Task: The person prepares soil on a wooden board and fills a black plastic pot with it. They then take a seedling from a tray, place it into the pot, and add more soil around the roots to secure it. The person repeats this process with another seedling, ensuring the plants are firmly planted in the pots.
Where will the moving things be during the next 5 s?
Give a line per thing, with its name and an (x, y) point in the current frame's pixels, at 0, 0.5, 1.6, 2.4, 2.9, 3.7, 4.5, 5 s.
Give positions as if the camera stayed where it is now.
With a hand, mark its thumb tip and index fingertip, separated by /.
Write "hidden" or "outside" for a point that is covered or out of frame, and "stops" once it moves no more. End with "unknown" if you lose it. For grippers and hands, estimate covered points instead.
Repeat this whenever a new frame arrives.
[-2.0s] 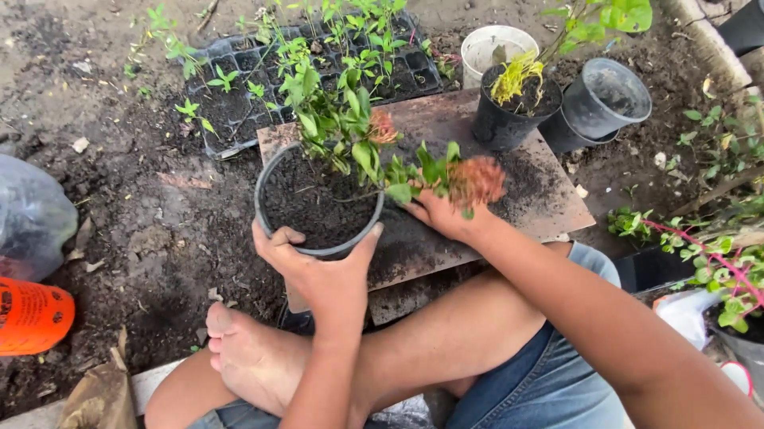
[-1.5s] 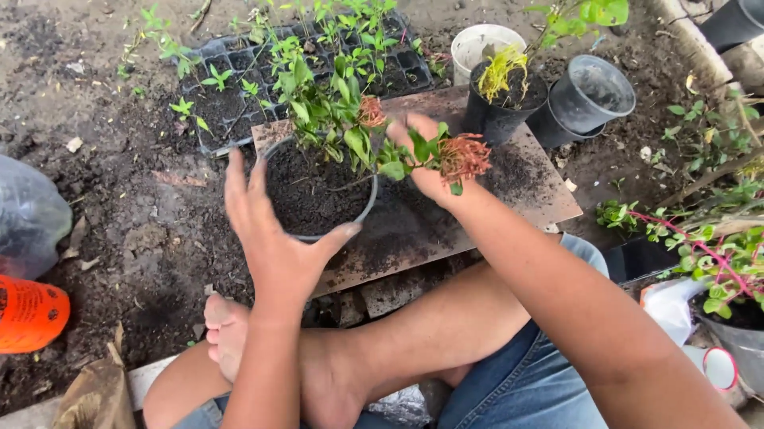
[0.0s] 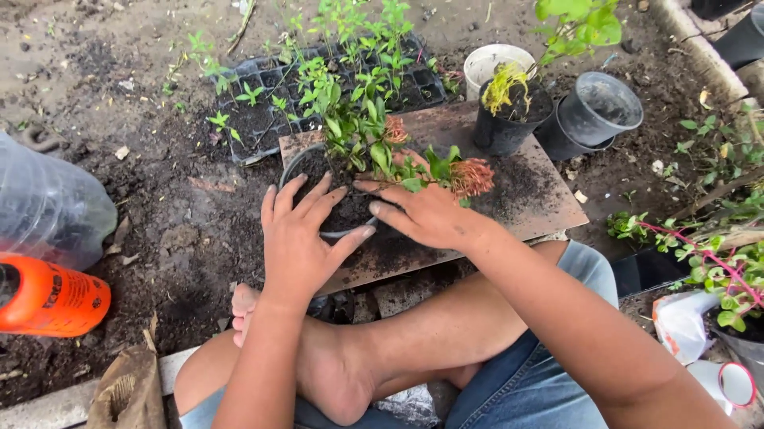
right hand: (368, 203)/(362, 190) (384, 203)/(390, 183) (426, 186)/(443, 167) (360, 198)/(354, 178) (366, 202)/(351, 177) (364, 198)/(352, 179) (355, 194)/(357, 164) (369, 198)/(355, 185)

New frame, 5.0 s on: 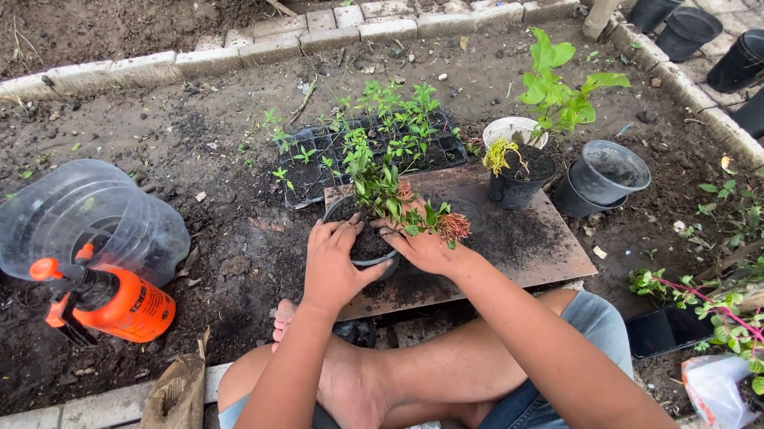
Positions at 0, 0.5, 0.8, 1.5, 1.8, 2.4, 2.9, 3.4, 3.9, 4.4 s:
left hand: (388, 262)/(364, 224) (382, 261)/(361, 225) (373, 269)/(367, 234) (377, 275)/(353, 234) (374, 269)/(354, 234) (377, 269)/(353, 218) (381, 275)/(359, 213) (388, 266)/(361, 215) (388, 267)/(358, 216) (388, 263)/(353, 211)
right hand: (388, 234)/(377, 224) (372, 263)/(385, 235) (378, 266)/(384, 239) (376, 270)/(385, 240) (381, 265)/(391, 236) (380, 271)/(381, 217) (375, 275)/(382, 200) (493, 233)/(509, 215) (470, 250)/(472, 228) (449, 257)/(461, 226)

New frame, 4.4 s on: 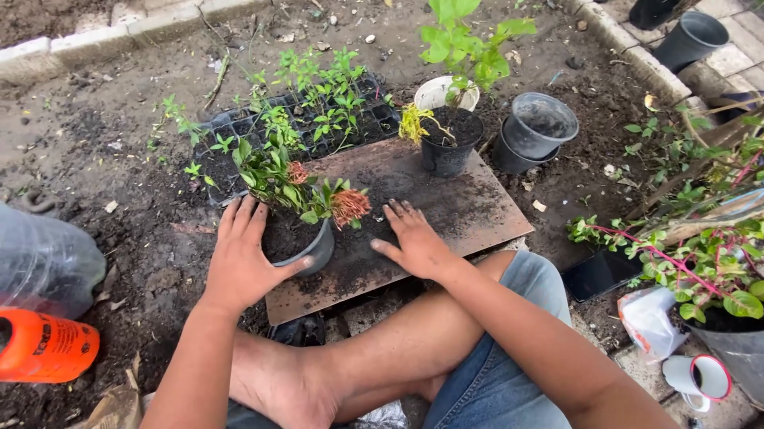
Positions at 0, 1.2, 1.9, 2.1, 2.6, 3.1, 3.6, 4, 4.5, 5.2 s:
grey pot with red-flowered plant: (290, 231) (289, 226) (282, 226) (280, 228) (274, 236) (265, 227) (154, 230) (181, 224) (211, 225) (245, 236)
left hand: (309, 261)/(264, 208) (323, 258)/(255, 205) (309, 265)/(258, 209) (306, 265)/(268, 216) (306, 268)/(269, 219) (294, 266)/(236, 258) (199, 259)/(139, 288) (229, 250)/(166, 269) (253, 249)/(194, 261) (283, 267)/(222, 267)
right hand: (375, 244)/(387, 208) (384, 254)/(371, 244) (327, 186)/(320, 174) (307, 206)/(319, 207) (299, 231)/(292, 223) (360, 216)/(363, 200) (261, 220)/(265, 204) (307, 275)/(300, 263) (295, 297)/(286, 291) (314, 241)/(304, 228)

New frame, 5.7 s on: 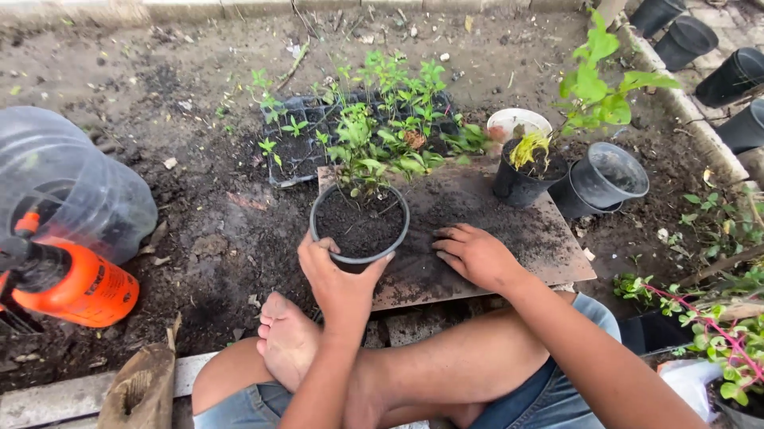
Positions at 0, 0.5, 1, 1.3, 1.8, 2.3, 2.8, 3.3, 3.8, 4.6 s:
grey pot with red-flowered plant: (359, 222) (377, 225) (377, 225) (377, 225) (377, 225) (377, 225) (381, 222) stops
left hand: (392, 257)/(340, 253) (415, 267)/(346, 242) (397, 263)/(362, 211) (387, 267)/(364, 213) (385, 273)/(367, 223) (387, 274)/(374, 226) (402, 265)/(367, 211) (405, 266)/(372, 214) (406, 265)/(371, 216) (397, 261)/(372, 212)
right hand: (442, 252)/(437, 245) (457, 253)/(447, 243) (425, 217)/(413, 205) (409, 238)/(394, 226) (397, 257)/(393, 226) (407, 252)/(406, 218) (494, 241)/(503, 217) (503, 241)/(511, 214) (475, 229)/(479, 204) (437, 227)/(433, 211)

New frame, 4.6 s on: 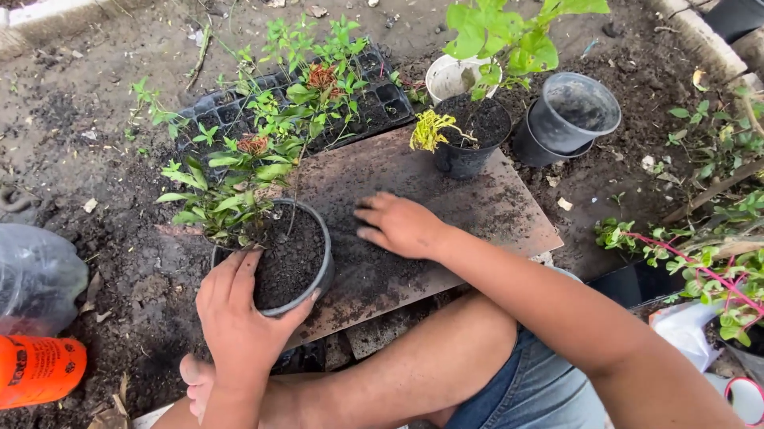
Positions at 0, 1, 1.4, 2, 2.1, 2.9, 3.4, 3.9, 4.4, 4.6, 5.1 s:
grey pot with red-flowered plant: (275, 257) (277, 251) (291, 249) (291, 249) (291, 249) (291, 249) (286, 254) (282, 258) (284, 261) (277, 258) (110, 269)
left hand: (307, 295)/(256, 253) (303, 303)/(257, 248) (303, 315)/(264, 243) (296, 316)/(270, 244) (295, 318)/(273, 244) (304, 315)/(277, 243) (310, 310)/(279, 254) (301, 315)/(256, 264) (293, 318)/(241, 303) (291, 312)/(233, 308) (147, 304)/(81, 331)
right hand: (362, 233)/(358, 212) (324, 186)/(318, 168) (313, 207)/(300, 187) (309, 229)/(293, 223) (307, 236)/(292, 227) (301, 281)/(300, 241) (285, 288)/(286, 249) (280, 309)/(269, 266) (359, 290)/(360, 247) (353, 289)/(358, 250) (352, 280)/(357, 248)

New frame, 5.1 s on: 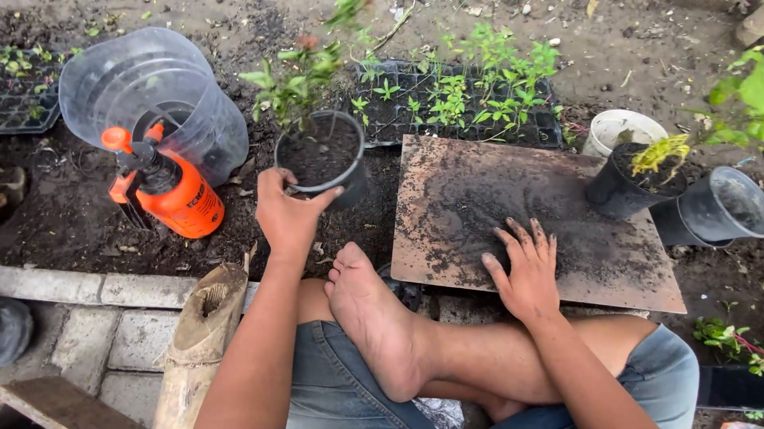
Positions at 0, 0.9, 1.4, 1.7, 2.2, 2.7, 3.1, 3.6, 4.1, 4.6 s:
grey pot with red-flowered plant: (321, 154) (301, 191) (313, 197) stops
black pot with broad-leafed plant and yellow sprig: (635, 181) (635, 181) (635, 181) (635, 181) (629, 173) (601, 164) (561, 179) (519, 218) (500, 220) (454, 206)
left hand: (336, 192)/(293, 187) (306, 233)/(287, 222) (320, 215)/(308, 214) (423, 221)/(417, 212) (510, 234)/(508, 220) (511, 236)/(506, 219) (514, 246)/(504, 203) (518, 260)/(491, 200) (500, 253)/(470, 221) (466, 232)/(431, 217)
right hand: (486, 255)/(497, 232) (478, 255)/(491, 232) (546, 250)/(555, 230) (718, 203)/(732, 195) (677, 186)/(668, 179) (655, 174)/(631, 172) (618, 178)/(596, 178) (579, 203)/(559, 198) (573, 228)/(575, 215) (485, 243)/(490, 217)

